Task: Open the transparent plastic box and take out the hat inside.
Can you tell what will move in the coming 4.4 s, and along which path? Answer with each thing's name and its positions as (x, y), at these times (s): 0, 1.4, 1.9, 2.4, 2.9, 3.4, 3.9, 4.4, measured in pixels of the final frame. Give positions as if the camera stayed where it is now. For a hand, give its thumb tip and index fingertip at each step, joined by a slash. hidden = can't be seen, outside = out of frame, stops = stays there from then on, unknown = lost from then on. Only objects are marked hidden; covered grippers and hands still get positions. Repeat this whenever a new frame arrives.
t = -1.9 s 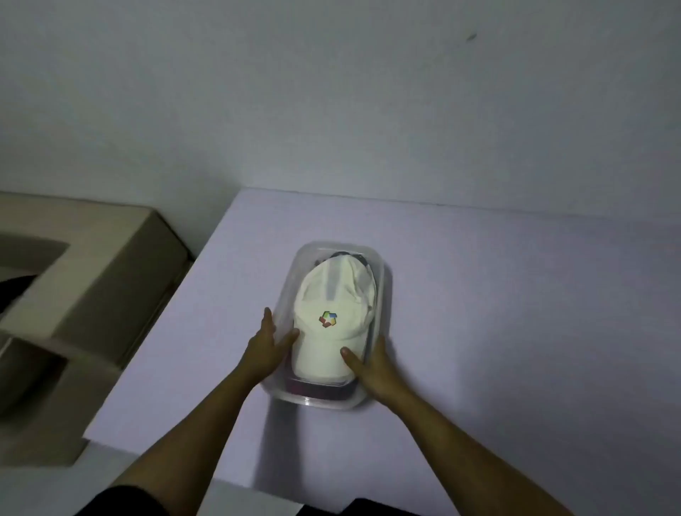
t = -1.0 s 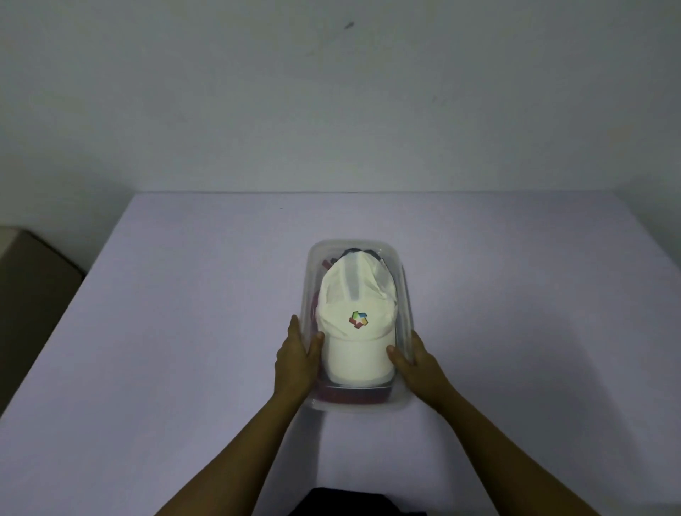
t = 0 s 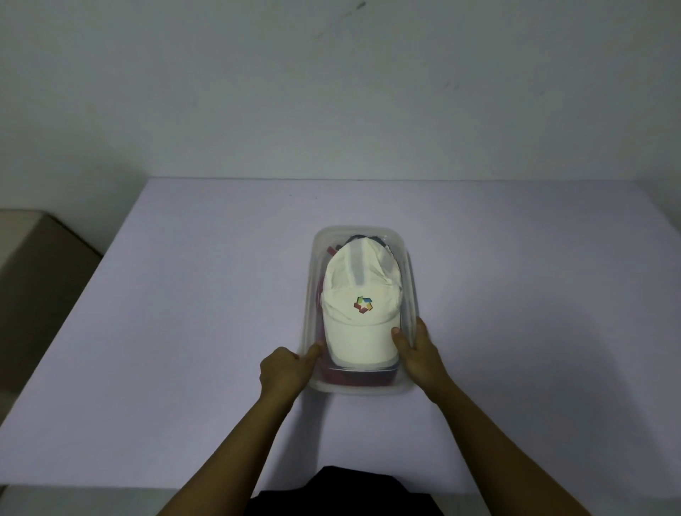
transparent plastic lid: (362, 307) (259, 311) stops
white cap with colorful star logo: (362, 302) (362, 302) (362, 302) (358, 290) (455, 236) (450, 240) stops
navy cap with maroon brim: hidden hidden hidden (362, 314) (362, 314) (362, 314) (358, 309) (360, 298)
left hand: (318, 339)/(299, 372) (209, 344)/(202, 323) (228, 332)/(205, 319) (310, 319)/(297, 297) (310, 318)/(299, 299) (310, 320)/(300, 296) (309, 319)/(299, 297) (307, 298)/(290, 284)
right hand: (392, 326)/(412, 314) (405, 340)/(416, 309) (385, 350)/(388, 294) (378, 344)/(361, 290) (472, 291)/(470, 255) (460, 291)/(455, 251) (364, 382)/(361, 314) (382, 339)/(375, 292)

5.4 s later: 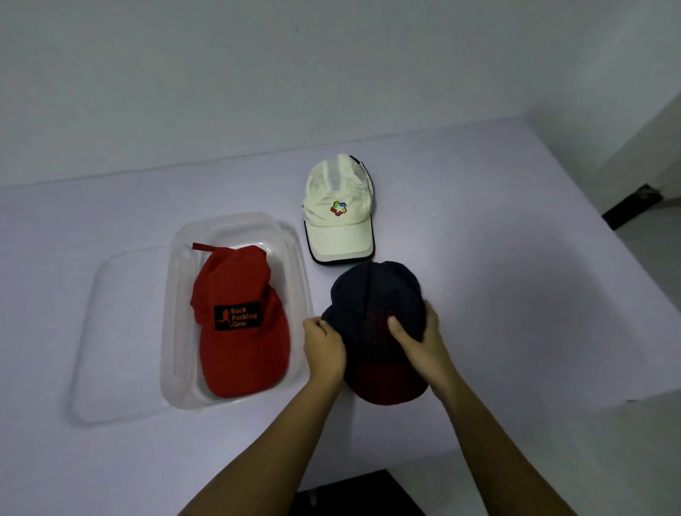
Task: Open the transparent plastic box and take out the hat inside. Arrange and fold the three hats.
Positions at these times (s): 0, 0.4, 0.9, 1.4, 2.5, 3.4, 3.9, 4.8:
navy cap with maroon brim: (378, 330) (369, 326) (372, 328) (369, 321) (369, 321) (369, 321) (371, 322) (373, 295)
red cap with black patch: (240, 319) (240, 319) (240, 319) (239, 322) (476, 255) (451, 255) stops
left hand: (320, 325)/(326, 324) (345, 319)/(325, 304) (249, 307)/(226, 284) (217, 311)/(213, 298) (467, 227)/(440, 222) (385, 325)/(367, 292) (374, 372)/(368, 329) (353, 354)/(344, 299)
right hand: (384, 318)/(411, 301) (378, 321)/(402, 300) (340, 295)/(345, 262) (246, 307)/(258, 288) (493, 234)/(493, 223) (436, 365)/(416, 309) (396, 372)/(408, 319) (416, 340)/(414, 286)

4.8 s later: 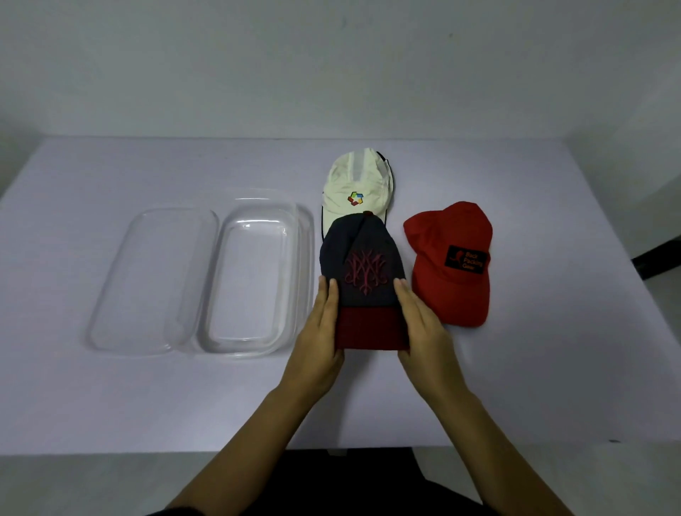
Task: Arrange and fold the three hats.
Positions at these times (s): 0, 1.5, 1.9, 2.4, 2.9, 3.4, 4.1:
navy cap with maroon brim: (366, 282) (362, 287) (382, 298) (370, 323) (369, 318) (370, 315) (370, 311)
left hand: (335, 330)/(333, 276) (334, 217)/(353, 224) (372, 227)/(389, 227) (358, 268)/(356, 286) (345, 265)/(342, 285) (339, 266)/(340, 279) (340, 263)/(341, 278)
right hand: (397, 330)/(403, 278) (404, 335)/(388, 282) (402, 247)/(386, 241) (379, 286)/(383, 284) (387, 273)/(388, 286) (387, 266)/(389, 289) (383, 263)/(381, 280)

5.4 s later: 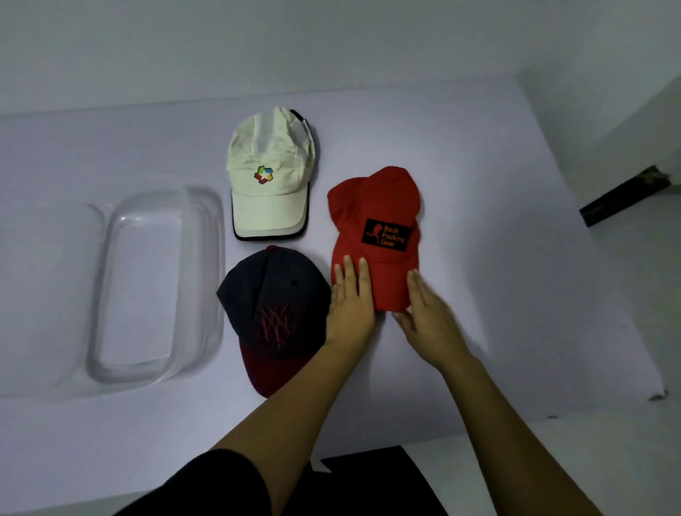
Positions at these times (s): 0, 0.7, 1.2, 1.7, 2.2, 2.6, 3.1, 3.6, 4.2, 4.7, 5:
red cap with black patch: (378, 239) (413, 221) (416, 214) (407, 240) (393, 257) (430, 281) (405, 298) (409, 303) stops
left hand: (378, 301)/(362, 259) (400, 267)/(374, 224) (392, 263)/(371, 212) (355, 202)/(338, 163) (369, 170)/(394, 187) (397, 192)/(412, 215) (376, 236)/(376, 250) (378, 234)/(377, 254) (393, 232)/(390, 249) (387, 230)/(387, 246) (384, 233)/(381, 249)
right hand: (397, 308)/(418, 267) (412, 265)/(447, 227) (417, 275)/(449, 228) (416, 302)/(428, 254) (460, 284)/(481, 230) (471, 217)/(447, 215) (423, 239)/(421, 248) (423, 235)/(423, 258) (426, 226)/(427, 255) (423, 227)/(430, 247) (422, 231)/(434, 253)

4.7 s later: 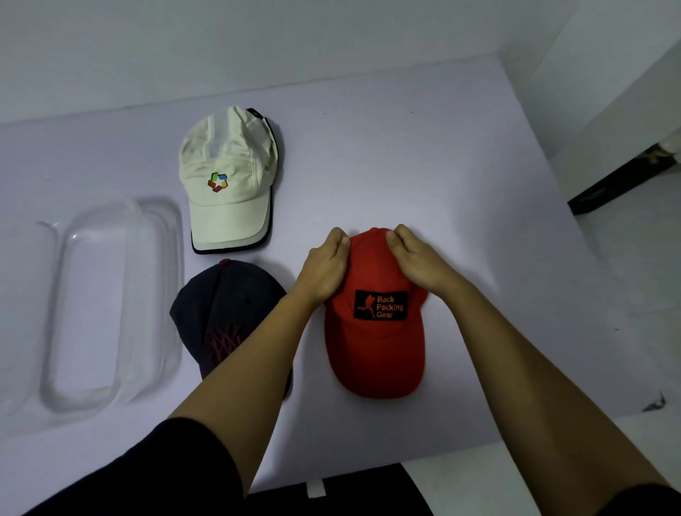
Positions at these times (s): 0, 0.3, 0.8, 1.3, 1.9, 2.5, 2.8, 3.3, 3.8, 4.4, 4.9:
white cap with colorful star logo: (227, 181) (227, 181) (227, 181) (227, 181) (219, 168) (154, 108) (132, 138) (141, 172) (104, 185) (107, 228) (138, 254)
left hand: (347, 237)/(348, 255) (344, 240)/(343, 257) (332, 215)/(343, 237) (195, 206)/(197, 183) (205, 223)/(207, 169) (135, 177)/(99, 127) (87, 202)/(62, 144) (140, 270)/(146, 229) (83, 290)/outside outside outside/(13, 160)
right hand: (386, 232)/(393, 253) (385, 235)/(398, 260) (403, 211)/(400, 236) (280, 220)/(285, 180) (241, 217)/(243, 166) (176, 185)/(182, 109) (186, 217)/(147, 104) (115, 266)/(109, 179) (92, 280)/(90, 174) (207, 301)/(53, 244) (53, 198)/(95, 185)

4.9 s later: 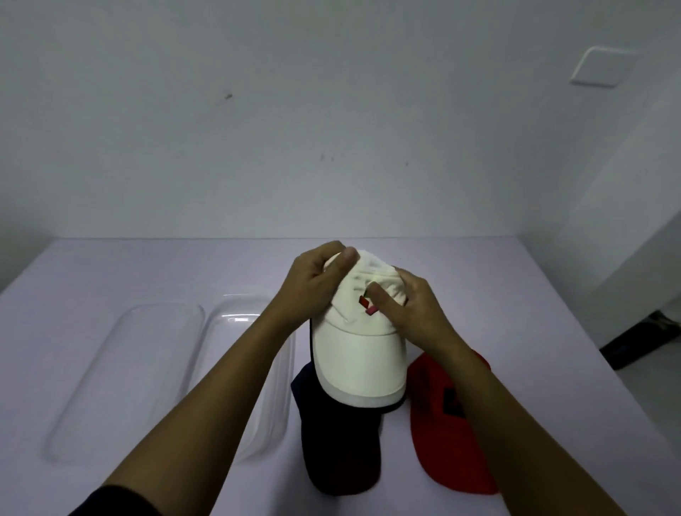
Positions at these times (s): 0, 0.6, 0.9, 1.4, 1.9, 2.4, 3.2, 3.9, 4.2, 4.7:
white cap with colorful star logo: (360, 322) (362, 305) (351, 281) (358, 283) (350, 305) (347, 306) (348, 309) (347, 305) stops
left hand: (353, 250)/(353, 270) (350, 242)/(357, 259) (325, 226)/(333, 247) (346, 277)/(339, 286) (346, 300)/(334, 305) (334, 277)/(334, 272) (335, 273)/(330, 284) (345, 308)/(322, 295) (352, 317)/(341, 296) (347, 320)/(337, 295)
right hand: (363, 287)/(364, 284) (382, 250)/(387, 262) (380, 257)/(370, 261) (369, 277)/(365, 274) (363, 310)/(368, 309) (365, 282)/(362, 280) (364, 282)/(370, 288) (350, 320)/(363, 295) (351, 328)/(356, 299) (350, 324)/(354, 297)

